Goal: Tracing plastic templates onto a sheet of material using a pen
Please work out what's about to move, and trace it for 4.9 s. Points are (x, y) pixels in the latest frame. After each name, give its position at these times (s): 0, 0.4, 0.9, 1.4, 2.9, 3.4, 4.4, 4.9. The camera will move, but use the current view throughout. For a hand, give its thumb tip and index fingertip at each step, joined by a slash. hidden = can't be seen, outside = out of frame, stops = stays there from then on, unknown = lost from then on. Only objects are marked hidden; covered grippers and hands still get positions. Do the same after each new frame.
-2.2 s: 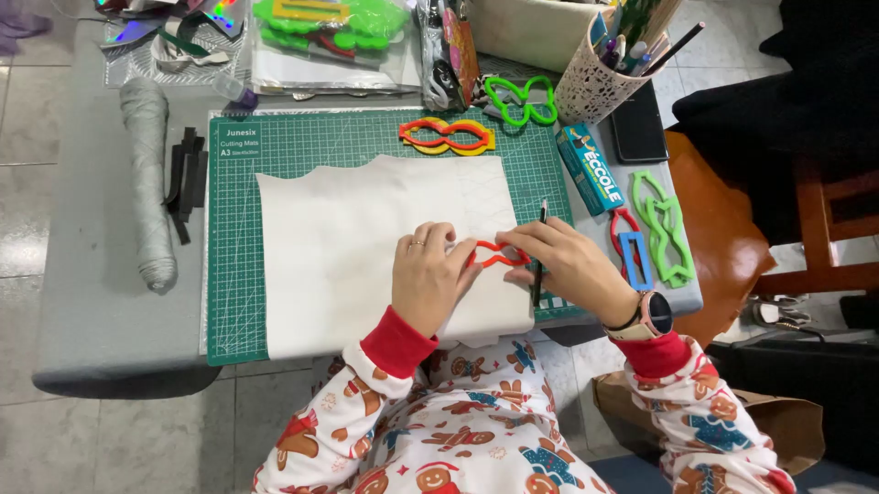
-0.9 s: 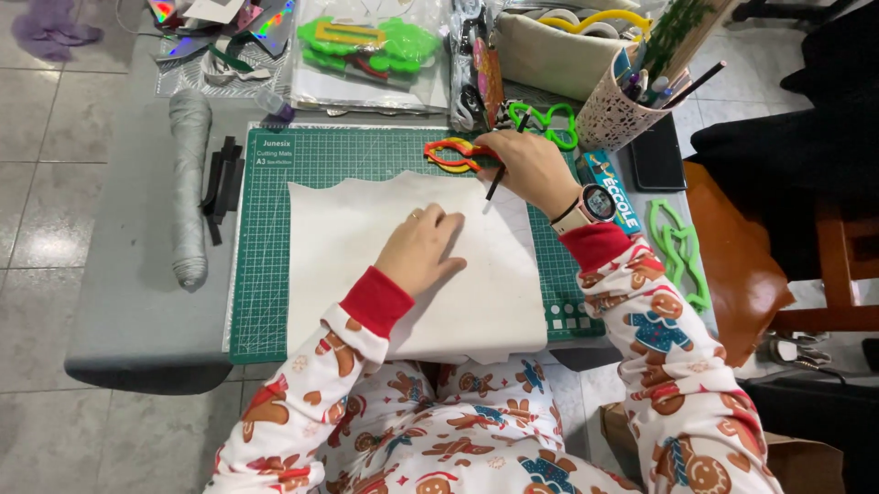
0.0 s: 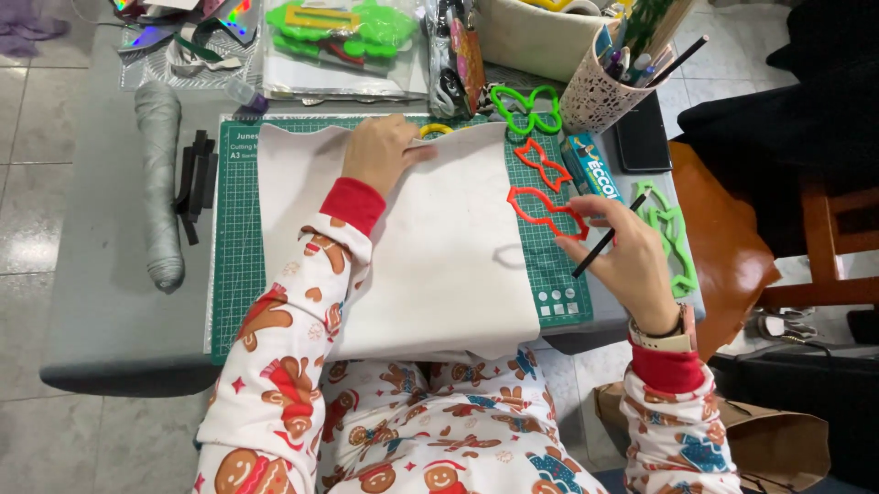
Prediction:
black pen: (608, 236) (592, 251) (553, 277) (586, 310) (511, 176) (505, 179) (503, 168) (438, 149)
long red rounded bow template: (547, 213) (534, 231) (497, 278) (525, 321) (434, 177) (429, 177) (427, 178) (410, 181)
white sheet of material: (401, 242) (407, 229) (403, 235) (420, 257) (417, 264) stops
left hand: (439, 155)/(412, 145) (434, 135)/(411, 118) (437, 135)/(416, 119) (454, 186)/(440, 158) (433, 200)/(412, 167) (429, 196)/(411, 169) (427, 194)/(413, 171) (421, 194)/(408, 174)
right hand: (555, 240)/(571, 201) (547, 255)/(556, 220) (512, 296)/(514, 263) (544, 340)/(540, 303) (477, 184)/(481, 158) (474, 185)/(479, 160) (469, 171)/(473, 157) (413, 166)/(425, 155)

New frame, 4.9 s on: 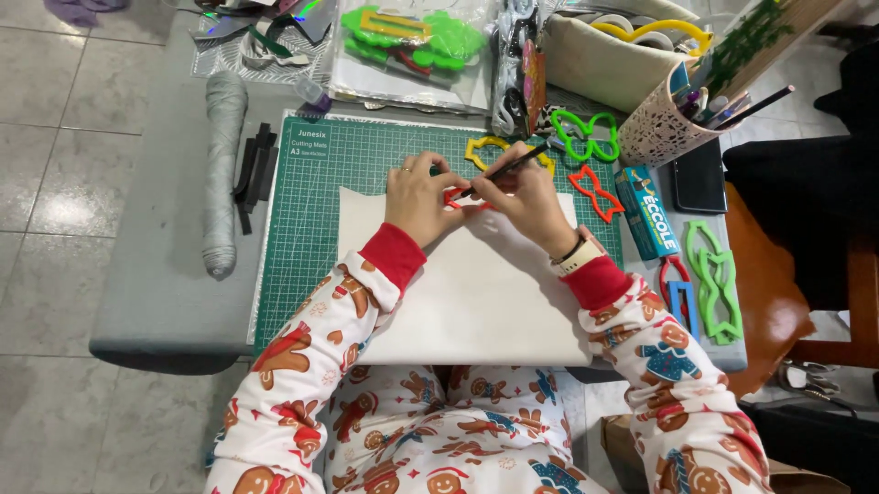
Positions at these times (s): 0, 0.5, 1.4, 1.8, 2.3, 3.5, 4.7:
black pen: (503, 170) (497, 184) (501, 180) (522, 166) (537, 166) (504, 172) (518, 188)
long red rounded bow template: (470, 199) (462, 199) (460, 200) (486, 200) (488, 200) (476, 200) (484, 201)
right hand: (476, 185)/(489, 174) (470, 186)/(485, 182) (474, 188)/(485, 182) (496, 181)/(506, 174) (508, 184)/(518, 176) (477, 189)/(488, 175) (493, 195)/(506, 185)

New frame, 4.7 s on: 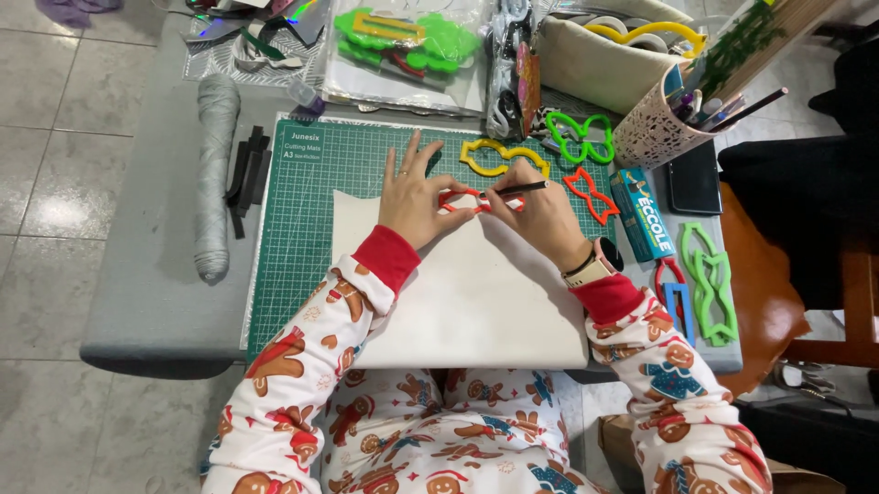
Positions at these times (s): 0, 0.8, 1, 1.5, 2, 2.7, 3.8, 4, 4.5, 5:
black pen: (514, 189) (561, 180) (563, 184) (550, 208) (557, 231) stops
long red rounded bow template: (479, 202) (484, 203) (484, 202) (486, 201) (487, 219) stops
left hand: (474, 214)/(464, 189) (474, 214)/(464, 189) (474, 214)/(464, 191) (476, 214)/(463, 181) (465, 250)/(452, 186) (460, 228)/(451, 205) (460, 228)/(450, 209) (460, 229)/(450, 208) (465, 228)/(454, 210) (470, 232)/(463, 206)
right hand: (489, 197)/(502, 187) (534, 191)/(551, 184) (533, 194)/(541, 181) (530, 204)/(528, 194) (530, 227)/(533, 216) (534, 224)/(535, 212) (533, 227)/(533, 214) stops

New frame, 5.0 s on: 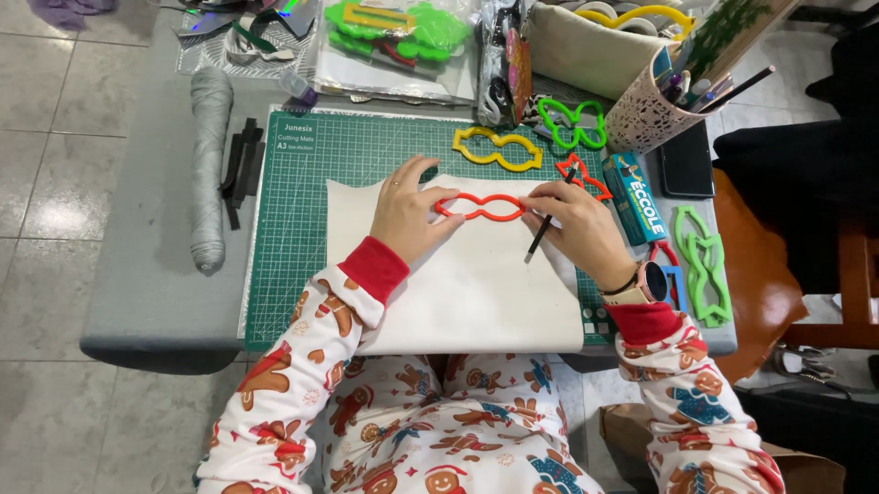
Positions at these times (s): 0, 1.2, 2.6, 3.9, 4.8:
black pen: (548, 217) (484, 191) (530, 175) (511, 200) (541, 184)
long red rounded bow template: (481, 207) (447, 208) (478, 209) stops
right hand: (524, 213)/(522, 204) (455, 194)/(471, 188) (500, 189)/(511, 185) (480, 203)/(496, 198) (510, 191)/(527, 185)

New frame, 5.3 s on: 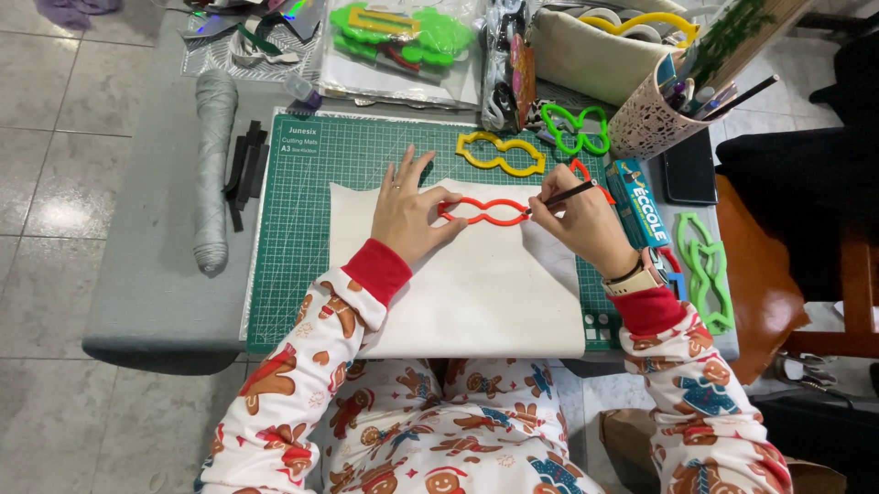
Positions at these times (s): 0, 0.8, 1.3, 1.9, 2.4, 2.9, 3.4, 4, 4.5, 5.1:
black pen: (560, 198) (532, 192) (550, 194) (544, 219) (545, 247) (555, 232) (553, 237) (554, 237) (561, 241) (551, 235)
long red rounded bow template: (483, 211) (483, 211) (483, 212) (484, 212) (483, 235) (485, 226) (485, 229) (486, 229) (497, 230) (484, 224)
left hand: (467, 223)/(457, 199) (468, 224)/(458, 199) (468, 224)/(456, 201) (468, 223)/(458, 200) (467, 215)/(442, 191) (453, 254)/(446, 212) (455, 243)/(448, 215) (455, 241)/(449, 217) (459, 247)/(449, 215) (454, 235)/(446, 213)
right hand: (530, 202)/(548, 197) (501, 200)/(514, 195) (521, 204)/(535, 197) (529, 204)/(525, 189) (524, 241)/(527, 228) (527, 231)/(531, 221) (530, 235)/(530, 222) (529, 237)/(530, 223) (541, 233)/(542, 218) (526, 231)/(529, 219)

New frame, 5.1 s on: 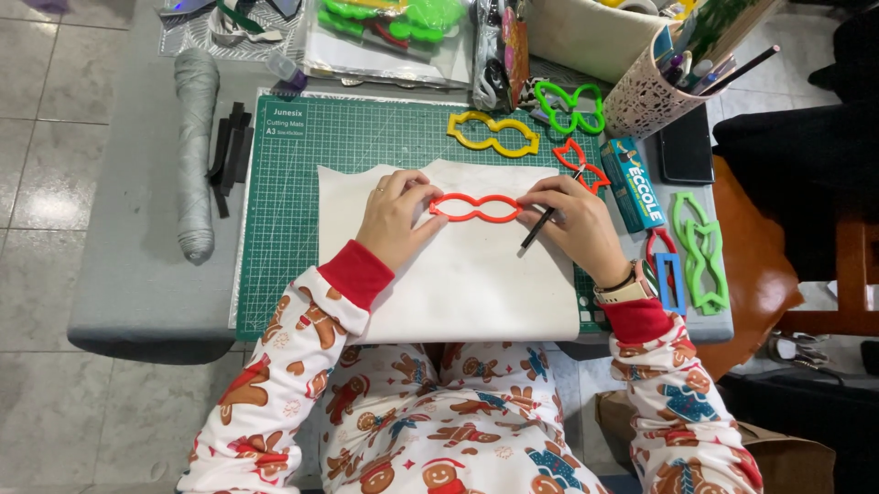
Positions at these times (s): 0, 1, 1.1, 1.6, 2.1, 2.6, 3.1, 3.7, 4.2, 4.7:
black pen: (545, 217) (547, 218) (547, 219) (541, 225) (497, 181) (484, 199) (484, 195) (510, 178) (522, 177) (546, 185)
long red rounded bow template: (477, 207) (477, 211) (477, 212) (477, 211) (470, 214) (444, 213) (444, 214) (472, 214) stops
right hand: (520, 213)/(522, 201) (520, 217)/(522, 203) (521, 216)/(522, 203) (524, 209)/(522, 198) (466, 189)/(477, 184) (451, 203)/(467, 198) (447, 201)/(465, 198) (483, 192)/(495, 188) (494, 192)/(504, 191) (519, 199)/(533, 191)

